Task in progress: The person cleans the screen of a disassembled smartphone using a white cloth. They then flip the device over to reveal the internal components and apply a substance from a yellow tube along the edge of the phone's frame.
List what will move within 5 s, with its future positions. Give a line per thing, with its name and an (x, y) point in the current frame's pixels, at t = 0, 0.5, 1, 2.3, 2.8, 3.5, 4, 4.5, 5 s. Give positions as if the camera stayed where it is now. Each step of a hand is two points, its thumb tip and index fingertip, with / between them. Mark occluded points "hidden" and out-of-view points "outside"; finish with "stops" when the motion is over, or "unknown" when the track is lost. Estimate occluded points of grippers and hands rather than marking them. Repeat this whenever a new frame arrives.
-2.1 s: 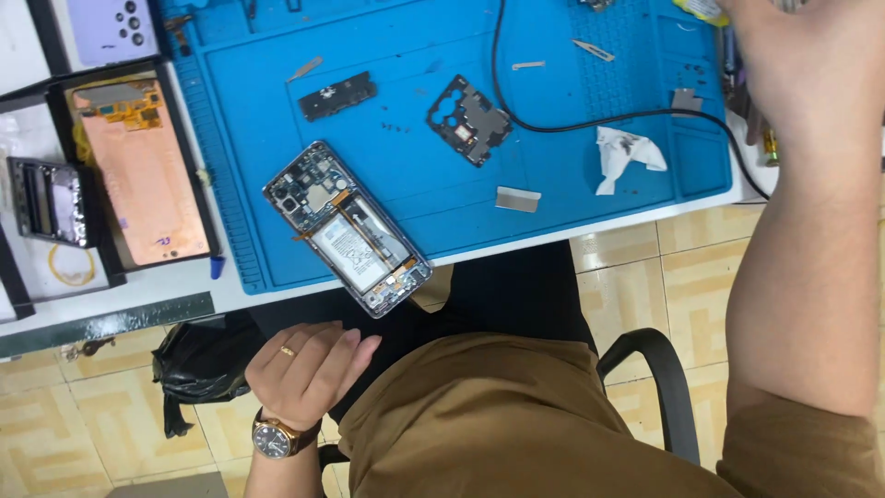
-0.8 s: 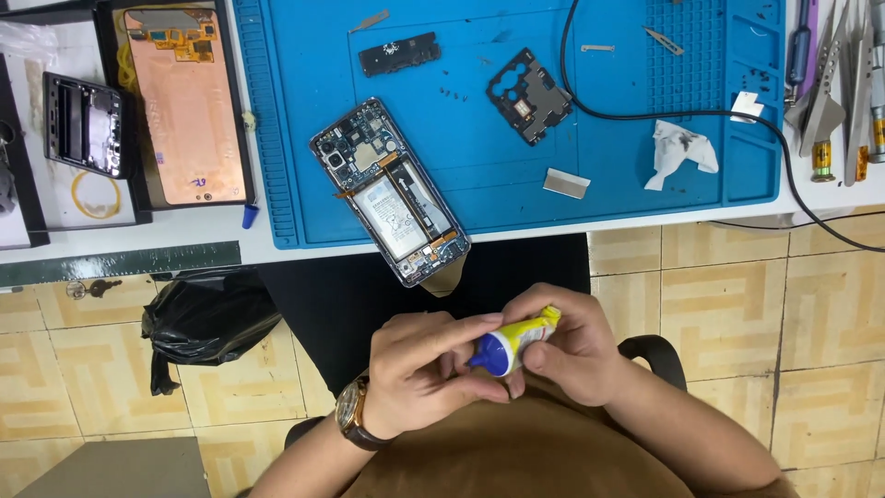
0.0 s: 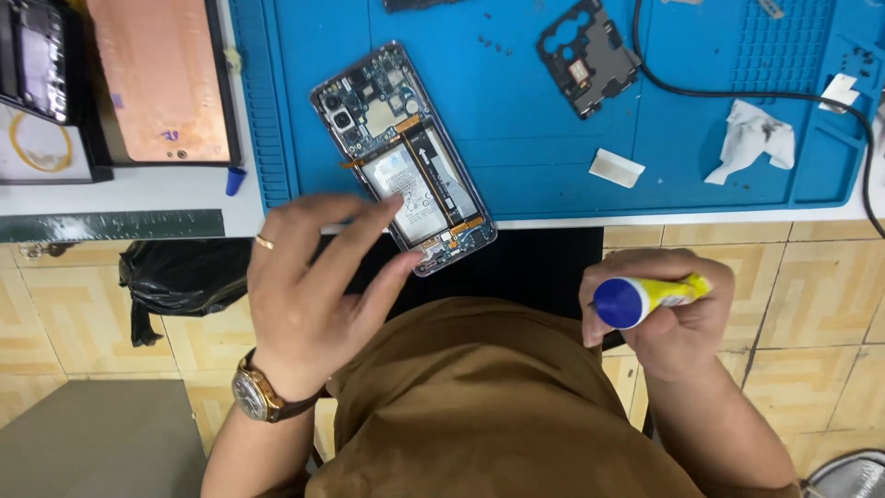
yellow glue tube with blue nozzle: (650, 296) (606, 255) (556, 255) (525, 229) (524, 227) stops
left hand: (416, 251)/(395, 201) (475, 214)/(452, 168) (462, 199)/(446, 167) (407, 197)/(395, 188) (401, 191)/(392, 184) (398, 182)/(392, 181) (390, 180)/(388, 182) (392, 179)/(394, 181) (390, 175)/(396, 180)
right hand: (654, 325)/(603, 279) (588, 279)/(577, 231) (525, 266)/(543, 222) (493, 235)/(517, 214) (495, 233)/(523, 215) (481, 231)/(518, 229) (490, 227)/(524, 218) (484, 221)/(510, 230) (491, 219)/(514, 233)

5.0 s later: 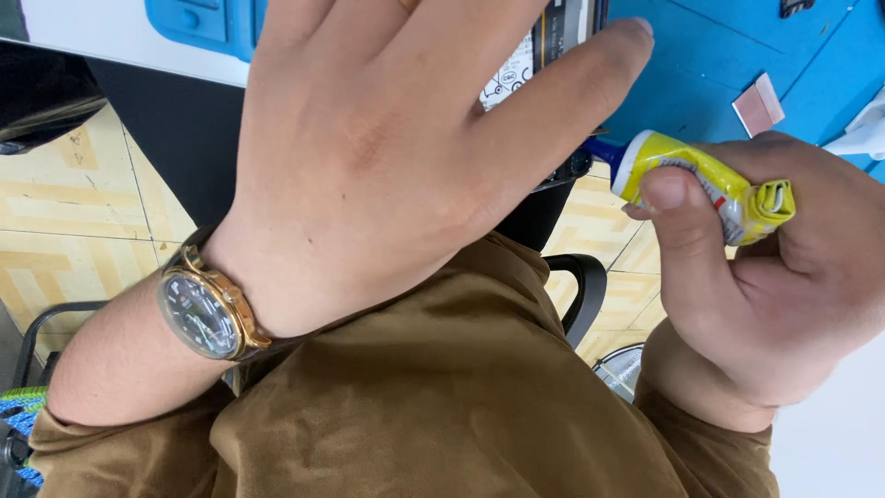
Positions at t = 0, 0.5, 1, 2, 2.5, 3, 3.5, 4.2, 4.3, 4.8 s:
yellow glue tube with blue nozzle: (690, 181) (684, 186) (689, 188) (699, 204) (704, 212) (687, 191) (689, 188) (685, 188) (683, 187) (731, 209)
left hand: (569, 22)/(601, 42) (570, 17)/(606, 50) (575, 12)/(607, 45) outside/(630, 46) (618, 12)/(647, 45) (594, 11)/(630, 46) outside/(618, 48) outside/(616, 48) (592, 0)/(618, 42) (610, 10)/(632, 53)
right hand: (656, 162)/(654, 185) (647, 168)/(663, 186) (651, 167)/(657, 193) outside (682, 199)/(708, 180) (660, 177)/(699, 179) (657, 163)/(676, 179) (655, 164)/(691, 174) (659, 162)/(684, 175) (698, 178)/(691, 209)

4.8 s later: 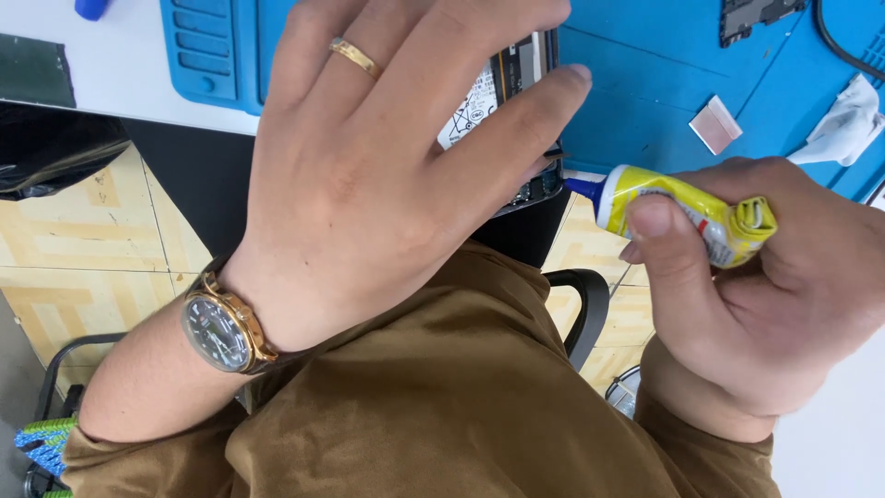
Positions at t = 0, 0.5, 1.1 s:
yellow glue tube with blue nozzle: (675, 212) (636, 193) (636, 193)
right hand: (641, 186)/(645, 214) (606, 180)/(645, 176) (610, 179)/(641, 177)

